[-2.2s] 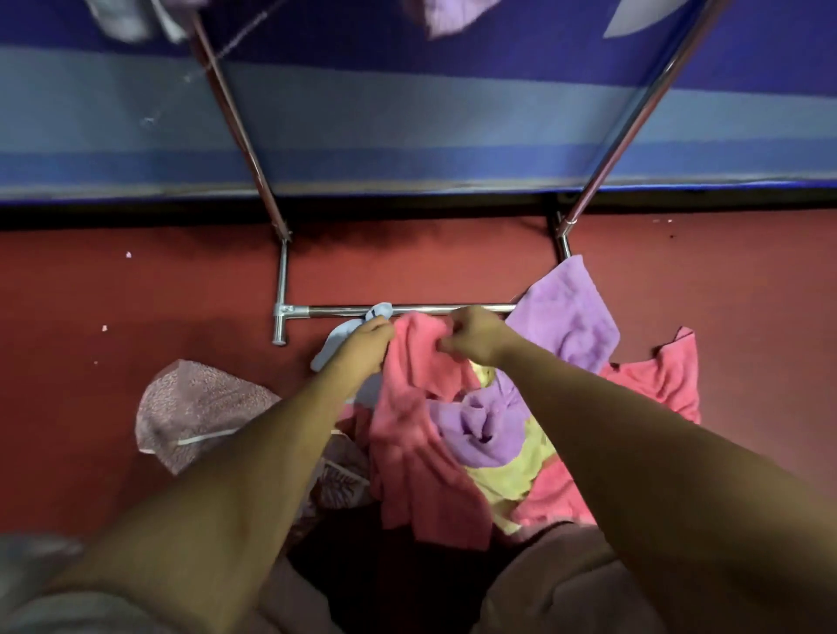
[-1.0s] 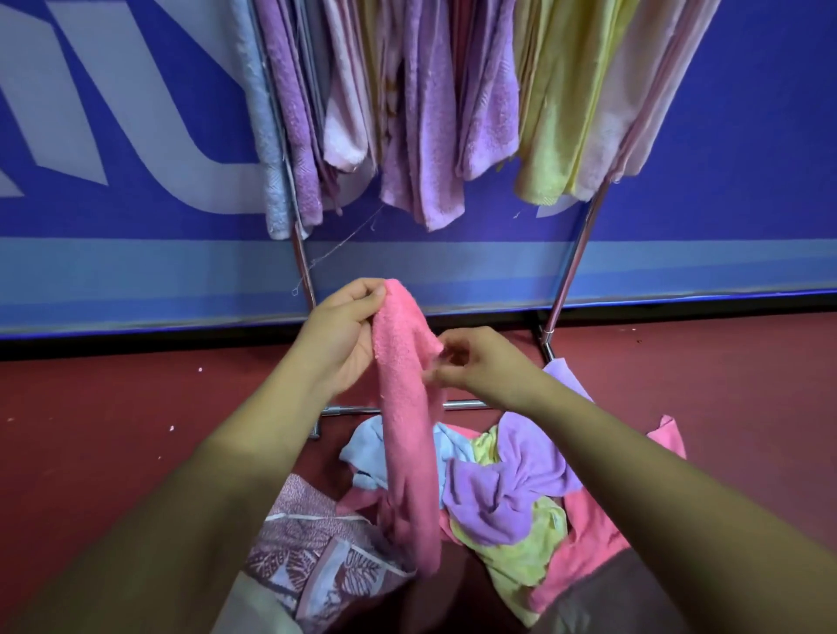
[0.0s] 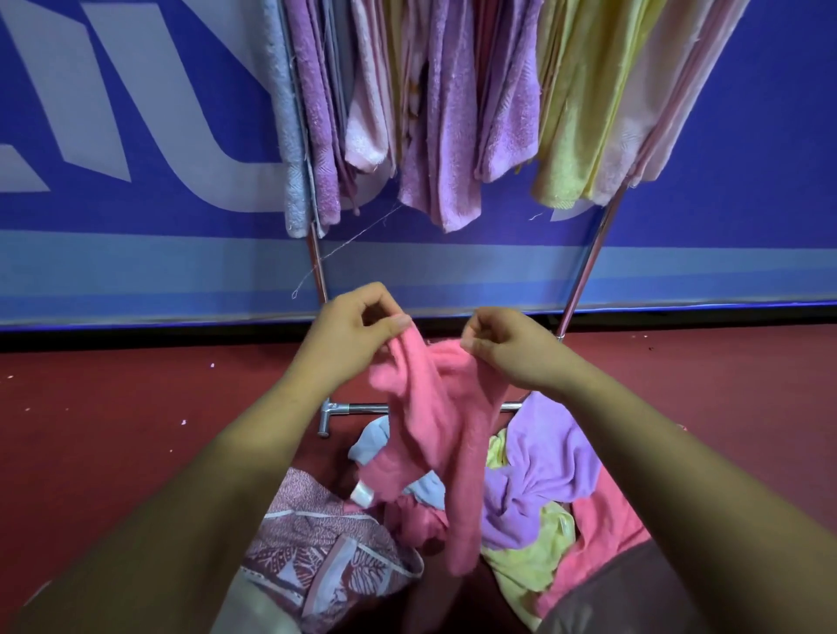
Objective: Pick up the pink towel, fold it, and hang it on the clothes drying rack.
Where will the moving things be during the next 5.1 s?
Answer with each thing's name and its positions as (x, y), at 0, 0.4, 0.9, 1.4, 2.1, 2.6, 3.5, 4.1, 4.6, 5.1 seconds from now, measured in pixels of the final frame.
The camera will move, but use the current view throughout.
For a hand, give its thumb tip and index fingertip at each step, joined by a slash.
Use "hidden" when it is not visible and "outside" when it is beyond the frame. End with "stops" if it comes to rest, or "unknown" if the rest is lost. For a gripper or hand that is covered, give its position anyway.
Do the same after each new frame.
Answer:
pink towel: (438, 425) (406, 417) (411, 428) (418, 377) (421, 367) (432, 426) (436, 438) (411, 397) (411, 379) (402, 390)
left hand: (409, 320)/(400, 324) (427, 322)/(415, 324) (405, 291)/(388, 307) (404, 291)/(389, 319) (351, 293)/(355, 303) (427, 312)/(414, 331) (450, 341)/(437, 346) (320, 280)/(317, 300) (295, 275)/(297, 294) (268, 276)/(270, 290)
right hand: (467, 342)/(468, 349) (434, 363)/(436, 370) (440, 352)/(450, 352) (447, 352)/(450, 330) (514, 317)/(502, 320) (448, 388)/(457, 381) (433, 366)/(447, 367) (507, 368)/(518, 368) (527, 291)/(511, 298) (526, 305)/(534, 314)

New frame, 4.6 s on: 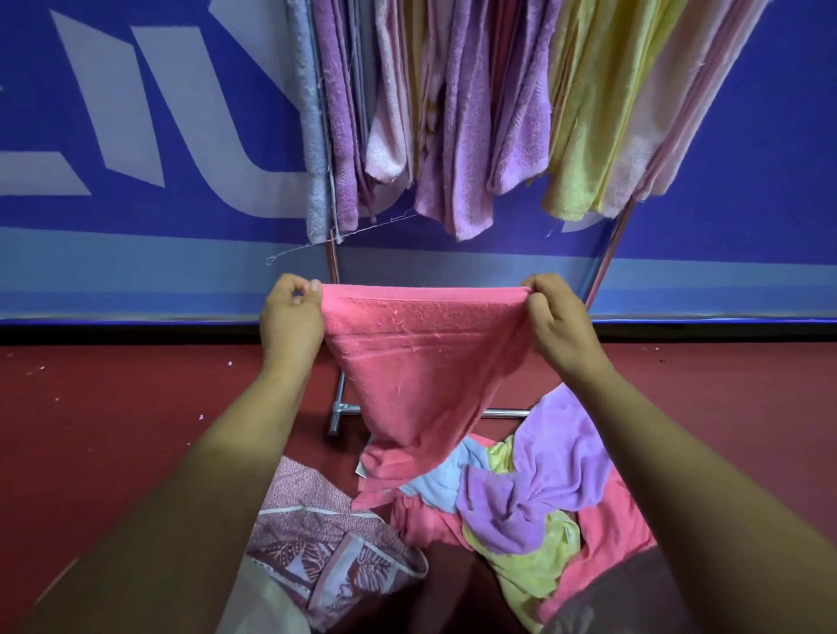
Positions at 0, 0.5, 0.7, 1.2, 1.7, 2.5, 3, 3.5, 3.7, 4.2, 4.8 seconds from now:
pink towel: (421, 379) (411, 390) (414, 388) (432, 418) (430, 421) (417, 417) (425, 399) (437, 365) (496, 243) (533, 323) (516, 290)
left hand: (315, 278)/(317, 296) (290, 278)/(292, 291) (343, 302)/(337, 309) (416, 368)/(434, 360) (414, 354)/(436, 341) (434, 331)/(429, 330) (414, 375)/(400, 373) (404, 256)/(396, 252) (432, 24)/(429, 20) (435, 0)/outside (459, 3)/(447, 2)
right hand: (534, 299)/(518, 305) (533, 313)/(541, 322) (542, 305)/(541, 303) (489, 318)/(484, 311) (477, 319)/(478, 326) (442, 334)/(445, 344) (485, 299)/(490, 320) (531, 234)/(532, 251) outside outside outside

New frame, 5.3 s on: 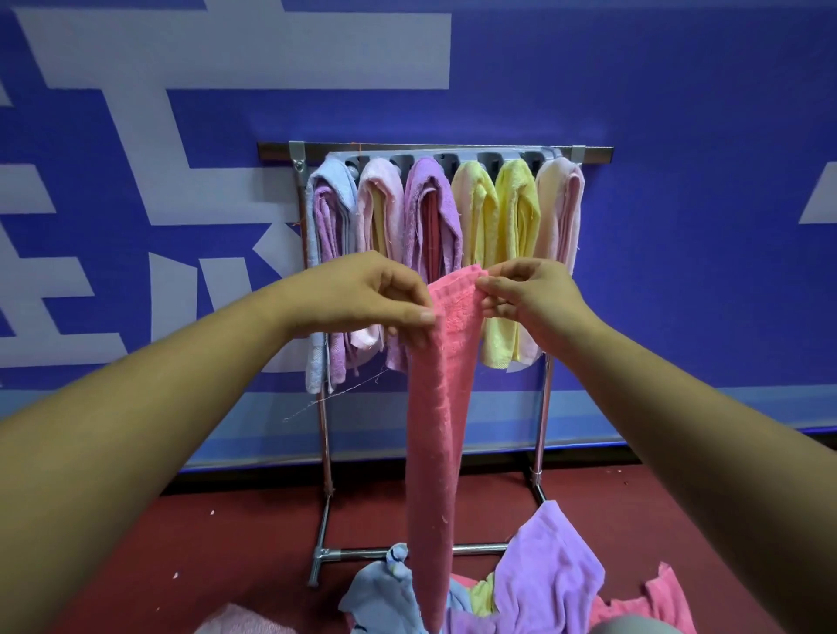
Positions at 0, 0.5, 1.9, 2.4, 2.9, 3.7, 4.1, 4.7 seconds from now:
pink towel: (435, 438) (408, 452) (400, 457) (410, 448) (409, 427) (423, 396) (412, 392) (438, 359)
left hand: (430, 323)/(436, 325) (428, 271)/(419, 276) (388, 296)/(383, 286) (407, 368)/(413, 347) (396, 434)/(400, 422) (414, 370)/(427, 365) (396, 377)/(412, 377) (424, 320)/(443, 317)
right hand: (481, 286)/(483, 286) (436, 286)/(428, 295) (426, 298)/(426, 294) (422, 297)/(424, 300) (493, 295)/(497, 298) (426, 362)/(429, 364) (474, 333)/(486, 335) (457, 297)/(435, 304)

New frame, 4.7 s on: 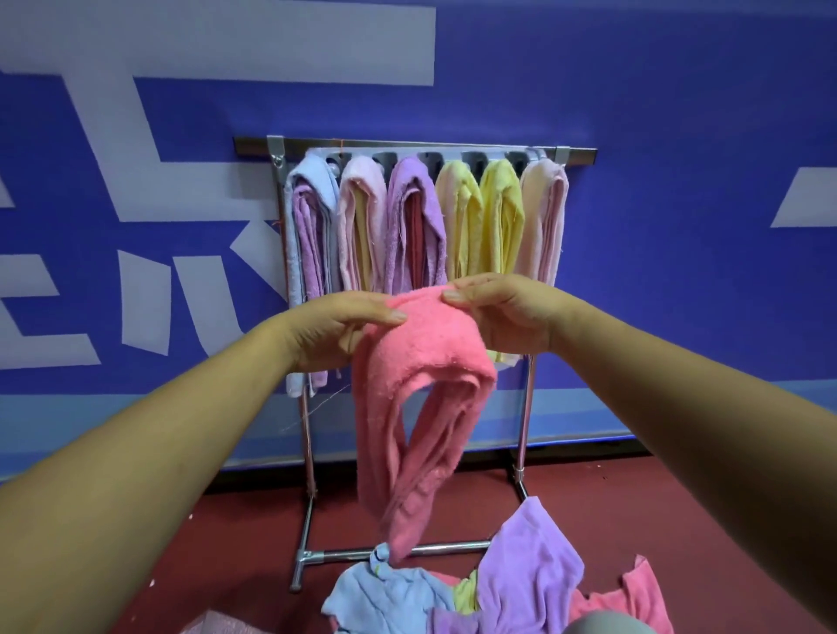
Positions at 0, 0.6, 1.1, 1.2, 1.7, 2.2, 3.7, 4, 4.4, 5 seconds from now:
pink towel: (421, 366) (473, 248) (474, 196) (467, 198) (453, 233) (450, 236) (456, 244) (456, 246) (456, 245) (456, 237)
left hand: (407, 326)/(427, 321) (454, 209)/(473, 209) (465, 133)/(469, 135) (458, 140)/(467, 137) (443, 161)/(438, 155) (452, 177)/(452, 171) (450, 216)/(452, 206) (458, 247)/(449, 209) (457, 247)/(438, 228) (439, 267)/(432, 256)
right hand: (441, 303)/(418, 310) (493, 184)/(499, 189) (490, 136)/(488, 144) (480, 140)/(486, 146) (476, 155)/(480, 151) (467, 195)/(465, 184) (473, 228)/(468, 222) (474, 244)/(466, 232) (465, 269)/(462, 249) (494, 270)/(488, 248)

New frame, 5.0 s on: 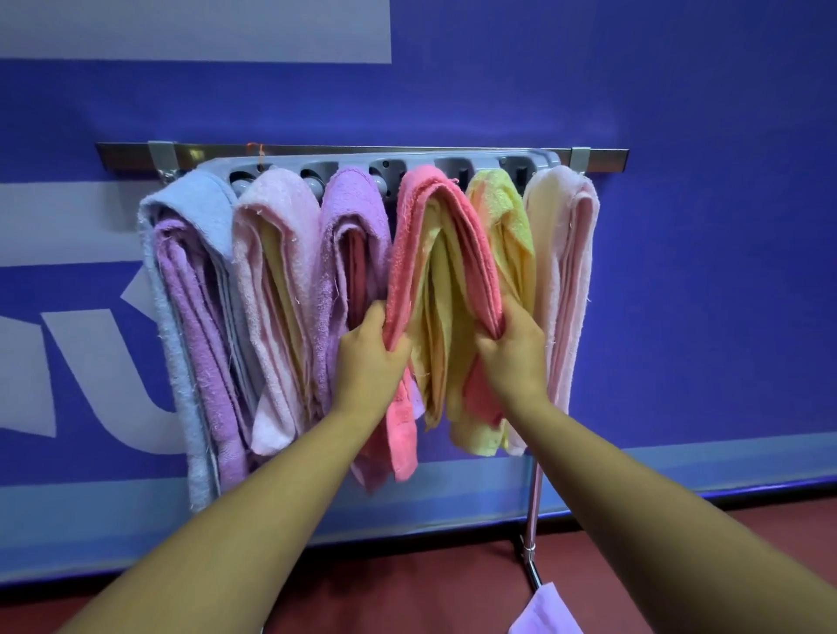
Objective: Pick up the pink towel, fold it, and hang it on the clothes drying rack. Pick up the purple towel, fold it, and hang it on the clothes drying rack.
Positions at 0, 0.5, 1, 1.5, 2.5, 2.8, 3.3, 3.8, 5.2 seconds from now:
purple towel: (545, 612) (545, 612) (545, 612) (545, 612) outside outside outside outside outside
left hand: (405, 333)/(395, 317) (406, 449)/(405, 420) outside/(361, 619) outside outside outside (256, 541)/(265, 556) (153, 484)/(169, 488) (277, 489)/(275, 521)
right hand: (487, 335)/(478, 302) (432, 458)/(436, 420) (434, 628)/(454, 588) outside outside (404, 633)/(432, 628) (405, 589)/(453, 584) (531, 548)/(531, 580) (360, 471)/(332, 508)

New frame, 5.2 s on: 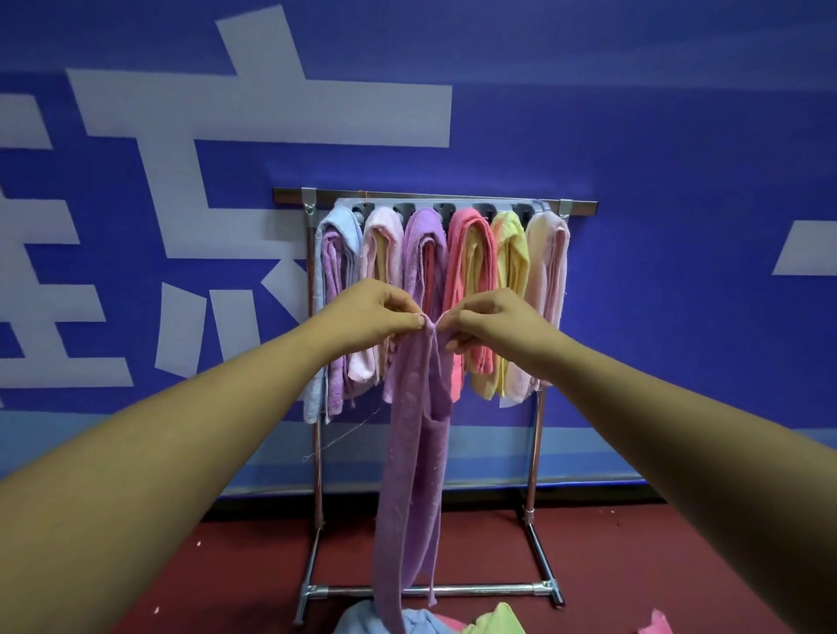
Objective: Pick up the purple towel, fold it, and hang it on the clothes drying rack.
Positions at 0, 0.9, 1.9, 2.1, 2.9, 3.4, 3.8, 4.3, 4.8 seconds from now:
purple towel: (413, 464) (429, 469) (430, 461) (448, 467) (406, 470) (427, 484) (408, 481) (399, 485) (416, 488)
left hand: (428, 320)/(428, 329) (380, 362)/(363, 368) (391, 325)/(400, 329) (400, 343)/(417, 344) (414, 305)/(419, 314) (444, 352)/(450, 357) (429, 334)/(427, 335) (423, 357)/(400, 361) (405, 346)/(400, 348)
right hand: (453, 323)/(442, 335) (490, 329)/(494, 345) (492, 305)/(491, 307) (485, 310)/(488, 306) (458, 317)/(458, 316) (473, 343)/(465, 344) (448, 335)/(438, 339) (432, 343)/(438, 357) (450, 342)/(456, 353)

